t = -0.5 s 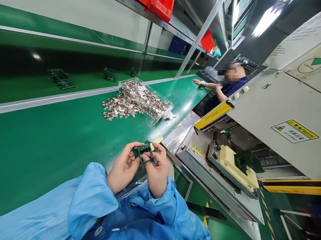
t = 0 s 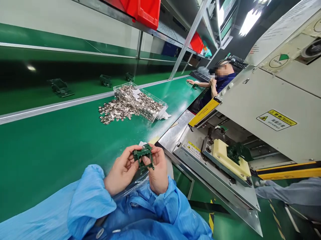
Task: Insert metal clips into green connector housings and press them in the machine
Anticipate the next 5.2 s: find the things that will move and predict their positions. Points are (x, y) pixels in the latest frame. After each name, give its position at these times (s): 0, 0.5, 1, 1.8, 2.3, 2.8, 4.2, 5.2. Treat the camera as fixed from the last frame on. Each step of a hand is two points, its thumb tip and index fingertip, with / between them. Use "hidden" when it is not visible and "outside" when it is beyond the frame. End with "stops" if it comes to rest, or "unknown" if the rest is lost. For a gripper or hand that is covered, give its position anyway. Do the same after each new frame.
green connector housing: (143, 157) (243, 188) outside (226, 141) stops
green connector housing: (237, 153) (237, 153) (239, 148) (179, 160) (175, 151) outside (41, 90) (41, 90)
green connector housing: outside outside outside outside outside outside (17, 156) (122, 165)
left hand: (142, 160)/(142, 149) (204, 162)/(204, 149) (247, 158)/(237, 137) (184, 169)/(188, 155) (177, 158)/(183, 150) (1, 91)/outside (42, 158)/outside (126, 174)/(120, 156)
right hand: (146, 158)/(152, 151) (235, 198)/(235, 171) (272, 171)/(284, 164) unknown

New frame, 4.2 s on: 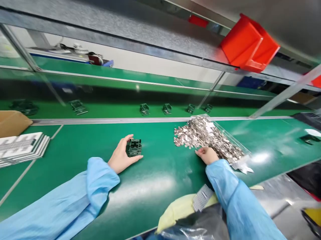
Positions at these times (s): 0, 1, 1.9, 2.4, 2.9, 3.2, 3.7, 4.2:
green connector housing: (133, 147) (190, 208) (190, 217) (204, 193) (225, 202) (225, 205) (225, 201) (221, 212)
left hand: (141, 156)/(133, 137) (196, 225)/(192, 196) (191, 220)/(193, 204) (213, 208)/(205, 187) (222, 206)/(223, 193) (219, 205)/(223, 194) (220, 204)/(223, 192) (218, 216)/(216, 198)
right hand: (196, 153)/(199, 155) (197, 216)/(205, 211) (194, 221)/(205, 219) (223, 238)/(211, 230) (207, 216)/(195, 224) (205, 219)/(194, 230) (191, 219)/(193, 231) (231, 231)/(230, 231)

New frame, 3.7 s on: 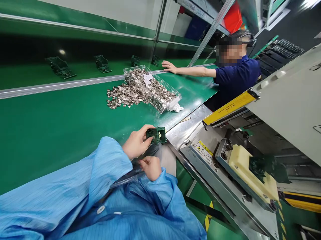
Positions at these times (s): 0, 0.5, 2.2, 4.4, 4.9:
green connector housing: (262, 167) (262, 167) (230, 167) (187, 157) (185, 155)
green connector housing: (156, 135) (146, 145) (295, 177) (278, 172) (278, 172)
left hand: (152, 139)/(155, 130) (143, 148)/(144, 136) (238, 178)/(240, 154) (188, 167)/(193, 151) (183, 164)/(190, 145)
right hand: (137, 160)/(140, 166) (152, 153)/(151, 153) (277, 179)/(294, 169) unknown

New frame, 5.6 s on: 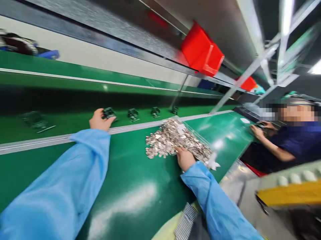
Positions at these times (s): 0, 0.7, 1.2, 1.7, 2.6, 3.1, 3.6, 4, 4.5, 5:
green connector housing: (108, 113) (126, 116) stops
green connector housing: (38, 121) (38, 118) (146, 213) outside outside outside (215, 220) (211, 217) (196, 224) (189, 232)
small metal clip: hidden (181, 158) (172, 239) outside hidden hidden hidden hidden hidden hidden
left hand: (118, 118)/(106, 110) (58, 127)/(32, 112) (147, 226)/(137, 193) outside/(154, 220) outside/(153, 227) outside (212, 224)/(200, 200) (207, 221)/(198, 199) (192, 223)/(180, 199) (183, 229)/(178, 206)
right hand: (180, 154)/(176, 150) (180, 163)/(184, 164) outside/(176, 232) outside/(170, 230) outside outside (184, 235)/outside (178, 239)/outside outside outside/(197, 239)

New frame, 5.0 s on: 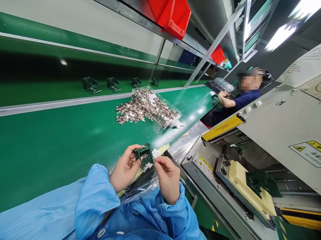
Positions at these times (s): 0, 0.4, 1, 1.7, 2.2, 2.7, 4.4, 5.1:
green connector housing: (259, 183) (259, 183) (259, 183) (259, 183) (267, 186) (203, 173) (62, 93) (74, 84)
green connector housing: (144, 156) (146, 157) (146, 156) (161, 168) outside outside hidden hidden
left hand: (144, 159)/(142, 148) (145, 161)/(144, 149) (143, 159)/(141, 149) (156, 169)/(157, 157) (269, 199)/(268, 173) (221, 186)/(218, 165) (72, 92)/(54, 80) outside
right hand: (156, 162)/(153, 162) (149, 159)/(146, 160) (148, 157)/(149, 155) (161, 184)/(171, 155) outside (266, 189)/(274, 181) (177, 151)/(176, 147) (141, 119)/(145, 122)

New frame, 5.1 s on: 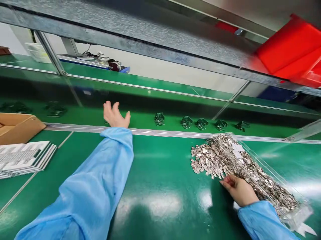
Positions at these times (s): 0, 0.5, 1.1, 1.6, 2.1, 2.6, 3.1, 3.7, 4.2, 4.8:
green connector housing: hidden (143, 142) (160, 173) outside outside outside outside outside outside outside
small metal clip: (221, 180) (225, 217) outside outside hidden hidden hidden hidden hidden hidden
left hand: (133, 115)/(122, 105) (150, 143)/(144, 134) (161, 191)/(157, 160) outside outside outside outside outside outside outside

